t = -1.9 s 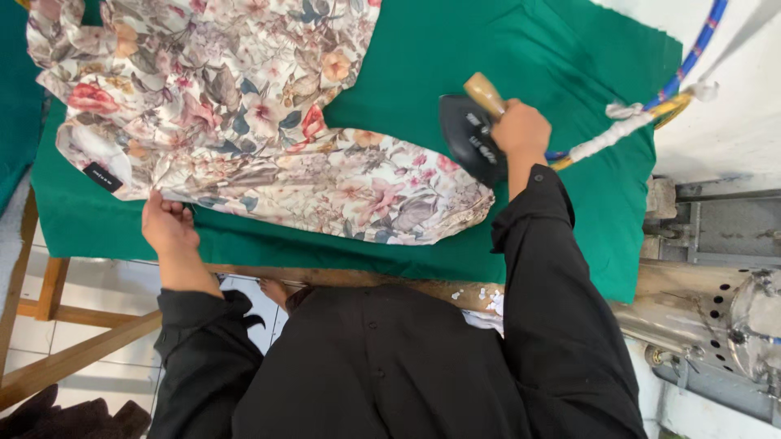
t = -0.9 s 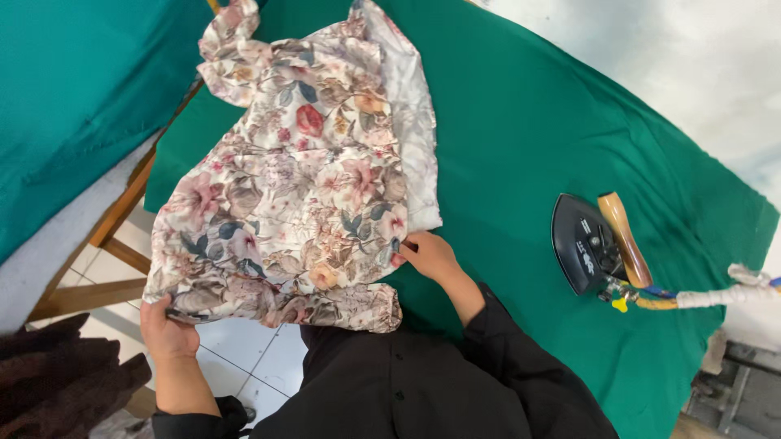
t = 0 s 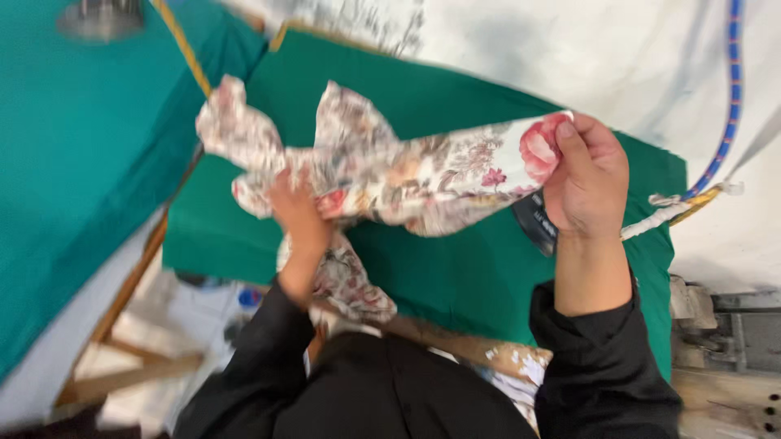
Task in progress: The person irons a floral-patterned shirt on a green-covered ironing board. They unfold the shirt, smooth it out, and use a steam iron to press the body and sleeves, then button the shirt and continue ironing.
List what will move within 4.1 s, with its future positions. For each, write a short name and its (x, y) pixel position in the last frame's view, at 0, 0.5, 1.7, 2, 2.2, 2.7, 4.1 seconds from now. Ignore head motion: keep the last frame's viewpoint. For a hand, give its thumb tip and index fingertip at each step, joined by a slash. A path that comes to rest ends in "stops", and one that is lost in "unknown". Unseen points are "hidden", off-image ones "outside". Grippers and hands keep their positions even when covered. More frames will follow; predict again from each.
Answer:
floral-patterned shirt: (366, 183) (322, 196) outside (403, 2) (396, 139) (387, 179) (384, 178)
left hand: (340, 202)/(309, 162) (185, 141)/(200, 129) unknown
right hand: (571, 126)/(561, 131) (531, 205)/(564, 159) outside (702, 201)/(694, 198) (554, 272)/(552, 266) (485, 310)/(486, 303) (452, 213)/(462, 198)

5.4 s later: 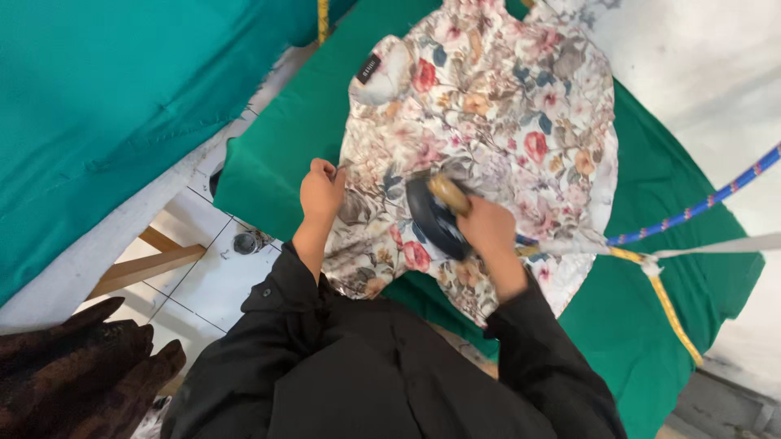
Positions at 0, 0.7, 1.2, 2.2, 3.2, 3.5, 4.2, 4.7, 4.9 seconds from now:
floral-patterned shirt: (482, 152) (487, 151) (458, 174) (428, 194) (418, 178) (430, 171) (383, 214) (387, 195) (382, 188)
black steam iron with wooden handle: (442, 215) (436, 165) (588, 269) (528, 300) (572, 274) (639, 256) (658, 268) stops
left hand: (346, 161)/(331, 165) (375, 143)/(361, 106) (381, 213)/(380, 162) (322, 256)/(344, 219) (409, 299)/(423, 271) (409, 269)/(418, 248) (214, 271)/(194, 255) (540, 231)/(552, 228) (536, 216)/(533, 215)
right hand: (458, 210)/(466, 203) (458, 159)/(465, 150) (597, 261)/(605, 265) (537, 306)/(544, 288) (586, 272)/(592, 263) (649, 244)/(685, 235) (456, 383)/(457, 363) (523, 278)/(532, 279) (523, 301)/(531, 294)

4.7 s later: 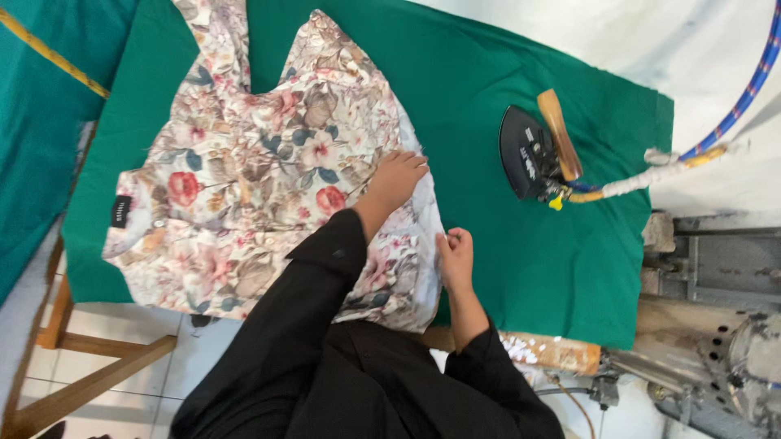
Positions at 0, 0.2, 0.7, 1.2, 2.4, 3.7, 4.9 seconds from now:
floral-patterned shirt: (275, 207) (270, 203) (270, 205) (272, 202) (288, 204) (309, 253) (240, 277)
black steam iron with wooden handle: (537, 151) (537, 151) (537, 151) (480, 255) (523, 172) (544, 188) (544, 188)
left hand: (420, 173)/(431, 164) (425, 160)/(424, 161) (432, 194)/(439, 176) (428, 161)/(433, 160) (192, 306)/(181, 301) (230, 202)/(235, 187) outside
right hand: (431, 224)/(441, 221) (443, 245)/(446, 236) (535, 180)/(564, 155) (500, 260)/(506, 249) (533, 157)/(559, 139) (426, 219)/(438, 214) unknown

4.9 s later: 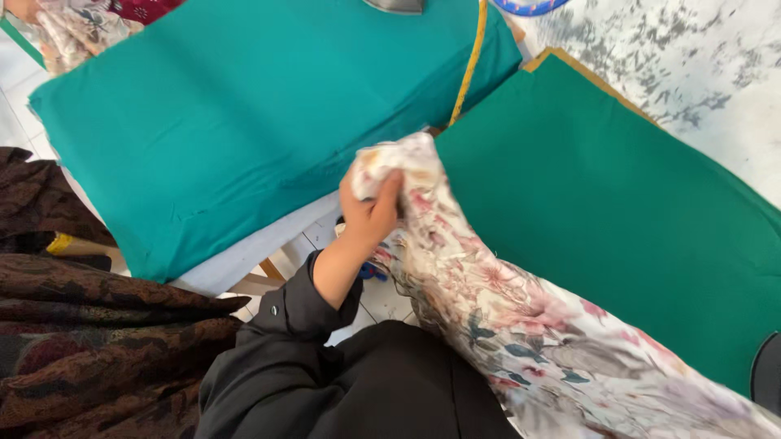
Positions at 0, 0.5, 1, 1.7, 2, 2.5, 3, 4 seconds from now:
floral-patterned shirt: (512, 317) (464, 309) (578, 269) (536, 289) (525, 294) (542, 290) (538, 293) (529, 294)
left hand: (397, 173)/(398, 156) (354, 168)/(340, 146) (650, 94)/(658, 44) (527, 149)/(524, 138) (598, 213)/(595, 209) (545, 189)/(566, 183) (422, 235)/(426, 219) (482, 288)/(494, 275)

